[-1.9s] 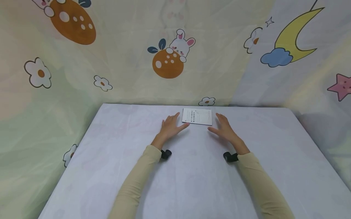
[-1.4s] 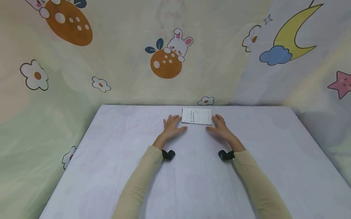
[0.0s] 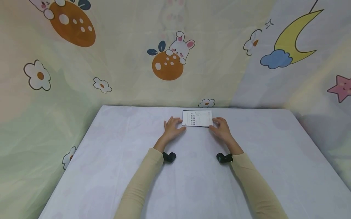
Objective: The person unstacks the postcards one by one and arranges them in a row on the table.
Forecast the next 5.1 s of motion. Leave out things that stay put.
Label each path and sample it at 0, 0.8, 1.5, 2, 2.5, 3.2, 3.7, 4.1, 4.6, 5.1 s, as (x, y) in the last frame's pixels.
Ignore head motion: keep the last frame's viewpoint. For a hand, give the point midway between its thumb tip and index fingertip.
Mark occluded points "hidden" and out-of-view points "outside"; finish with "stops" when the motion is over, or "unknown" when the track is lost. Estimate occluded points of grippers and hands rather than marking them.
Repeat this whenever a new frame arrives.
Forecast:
white postcard: (197, 119) (196, 120) (195, 121) (191, 123) (186, 126) (178, 130) (171, 134) (166, 136) (158, 138) (151, 140)
left hand: (185, 125) (183, 125) (182, 126) (178, 129) (173, 131) (164, 135) (157, 139) (151, 142) (144, 145) (136, 147)
right hand: (214, 123) (213, 125) (212, 126) (209, 129) (203, 132) (196, 135) (189, 138) (184, 140) (176, 142) (169, 144)

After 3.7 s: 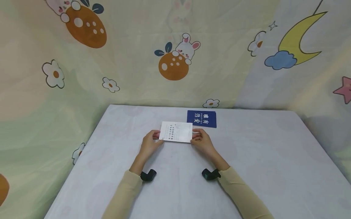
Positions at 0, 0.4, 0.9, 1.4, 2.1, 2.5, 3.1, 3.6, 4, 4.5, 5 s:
white postcard: (176, 132) (171, 134) (164, 136) (157, 138) (145, 139) (138, 139) (133, 138) stops
left hand: (162, 137) (157, 140) (149, 142) (142, 144) (132, 144) (124, 145) (119, 145) (120, 146) (119, 146) (117, 144) (125, 137)
right hand: (194, 137) (188, 139) (181, 140) (174, 142) (163, 143) (156, 144) (150, 142) (150, 142) (150, 142) (151, 145) (153, 147)

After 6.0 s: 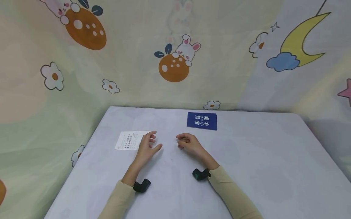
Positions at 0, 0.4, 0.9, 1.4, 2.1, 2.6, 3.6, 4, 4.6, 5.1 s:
left hand: (159, 139) (168, 138) (176, 138) (186, 135) (190, 131) (190, 130) (190, 130) (190, 129) (189, 129) (186, 133)
right hand: (179, 141) (190, 138) (203, 134) (217, 128) (220, 129) (220, 129) (220, 127) (220, 127) (220, 127) (218, 131)

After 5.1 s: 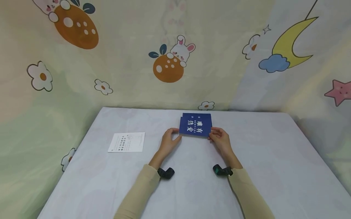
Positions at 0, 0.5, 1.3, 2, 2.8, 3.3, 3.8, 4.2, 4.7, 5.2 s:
blue postcard with four large characters: (195, 127) (192, 130) (183, 133) (174, 137) (164, 140) (161, 141) stops
left hand: (181, 134) (177, 137) (169, 138) (160, 143) (150, 146) (147, 148) stops
right hand: (212, 132) (209, 135) (200, 138) (192, 141) (183, 142) (180, 143) stops

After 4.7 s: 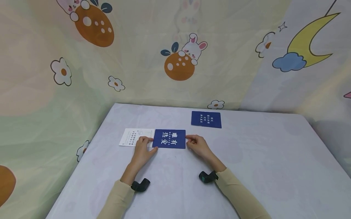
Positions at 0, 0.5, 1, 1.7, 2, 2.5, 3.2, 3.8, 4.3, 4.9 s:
left hand: (156, 145) (157, 143) (162, 141) (172, 138) (179, 136) (187, 132) (194, 127) stops
right hand: (188, 141) (188, 140) (194, 138) (208, 136) (216, 135) (224, 132) (225, 129) stops

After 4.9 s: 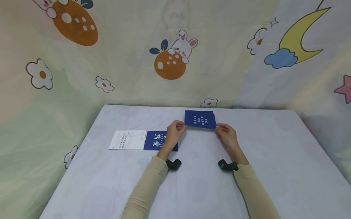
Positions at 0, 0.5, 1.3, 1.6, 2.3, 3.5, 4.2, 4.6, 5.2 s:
blue postcard with small text: (200, 120) (201, 123) (198, 129) (198, 133) (197, 139) stops
left hand: (186, 126) (186, 127) (184, 134) (184, 138) (182, 145) (181, 146) (181, 147) (181, 146) (182, 140)
right hand: (219, 127) (219, 130) (218, 135) (217, 138) (217, 146) (216, 146) (216, 147) (217, 146) (219, 139)

